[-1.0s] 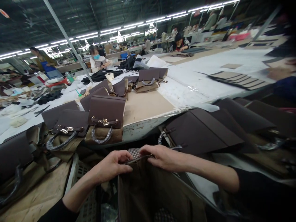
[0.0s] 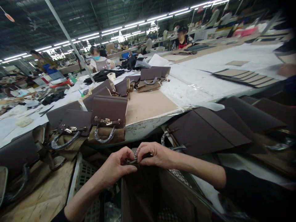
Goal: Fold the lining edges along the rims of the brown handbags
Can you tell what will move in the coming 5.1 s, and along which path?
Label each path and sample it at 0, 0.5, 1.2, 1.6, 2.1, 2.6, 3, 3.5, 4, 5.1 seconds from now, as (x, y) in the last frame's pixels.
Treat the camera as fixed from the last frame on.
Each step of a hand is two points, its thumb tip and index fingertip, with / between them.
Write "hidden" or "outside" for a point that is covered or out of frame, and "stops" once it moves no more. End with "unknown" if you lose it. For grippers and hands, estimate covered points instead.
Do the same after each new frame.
brown handbag with olive lining: (158, 195) (161, 197) (162, 192) (164, 191) (161, 191) (154, 194) (157, 191) (157, 193) (157, 198) (147, 182)
left hand: (136, 169)/(134, 162) (141, 170)/(141, 167) (139, 160)/(137, 165) (139, 159)/(136, 163) (139, 165)/(133, 161) (134, 171)/(138, 169) (134, 168)/(138, 166) (133, 168)/(136, 167) (134, 172)/(133, 170) (128, 171)/(133, 171)
right hand: (141, 165)/(139, 164) (143, 169)/(140, 167) (149, 161)/(145, 158) (150, 159)/(143, 159) (144, 162)/(142, 163) (144, 163)/(140, 165) (145, 162)/(140, 163) (141, 168)/(138, 165) (135, 171)/(139, 167) (137, 169)/(140, 172)

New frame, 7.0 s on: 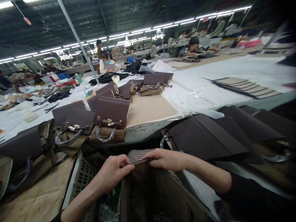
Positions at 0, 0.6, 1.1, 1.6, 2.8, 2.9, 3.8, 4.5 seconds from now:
brown handbag with olive lining: (157, 194) (166, 196) (161, 174) (151, 182) (142, 181) (144, 183) (145, 185) (143, 179)
left hand: (133, 166)/(130, 171) (116, 149)/(120, 151) (132, 176)/(133, 163) (128, 183)/(126, 186) (110, 181)/(112, 179) (110, 181)/(112, 183) (111, 183)/(109, 188) (113, 180)/(110, 190)
right hand: (152, 167)/(143, 167) (147, 151)/(148, 154) unknown

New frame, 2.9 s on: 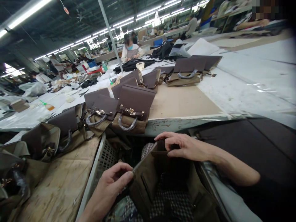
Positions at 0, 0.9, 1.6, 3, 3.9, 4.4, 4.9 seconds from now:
brown handbag with olive lining: (169, 185) (169, 187) (167, 180) (159, 176) (164, 181) (151, 181) (166, 194)
left hand: (132, 172)/(133, 173) (132, 172)/(129, 176) (135, 171)/(131, 178) (153, 145)/(148, 152) (159, 147)/(154, 150) (153, 145)/(152, 149) (133, 158)/(141, 157)
right hand: (169, 154)/(173, 154) (166, 152)/(173, 155) (159, 146)/(164, 147) (156, 142)/(160, 144) (163, 144)/(162, 140) outside/(176, 170) (243, 211)/(214, 177)

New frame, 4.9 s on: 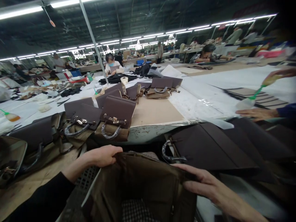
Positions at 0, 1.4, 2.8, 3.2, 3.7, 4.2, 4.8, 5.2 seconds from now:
brown handbag with olive lining: (141, 188) (149, 176) (150, 180) (149, 179) (149, 178) (150, 179) (150, 181) (147, 180)
left hand: (114, 162)/(121, 161) (145, 156)/(141, 156) (146, 153)/(142, 155) (144, 154)/(138, 154) (145, 156)/(140, 156) (144, 153)/(140, 153) (143, 153)/(140, 154) (134, 156)/(132, 151)
right hand: (189, 186)/(175, 167) (177, 164)/(173, 171) (152, 156)/(156, 162) (154, 156)/(154, 161) (155, 156)/(153, 160) (155, 157)/(153, 161) (148, 159)/(150, 161) (146, 156)/(150, 160)

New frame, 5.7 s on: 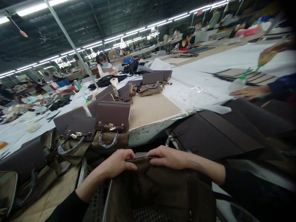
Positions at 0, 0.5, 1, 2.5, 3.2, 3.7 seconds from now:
brown handbag with olive lining: (157, 191) (158, 190) (158, 191) (161, 194) (158, 199) (153, 181)
left hand: (136, 168)/(134, 163) (139, 167)/(134, 162) (136, 170)/(132, 163) (128, 161)/(127, 167) (128, 164)/(128, 168) (132, 160)/(130, 166)
right hand: (152, 163)/(146, 163) (151, 162)/(148, 161) (138, 164)/(142, 167) (143, 163)/(146, 165) (138, 164)/(140, 166) (134, 162)/(140, 163)

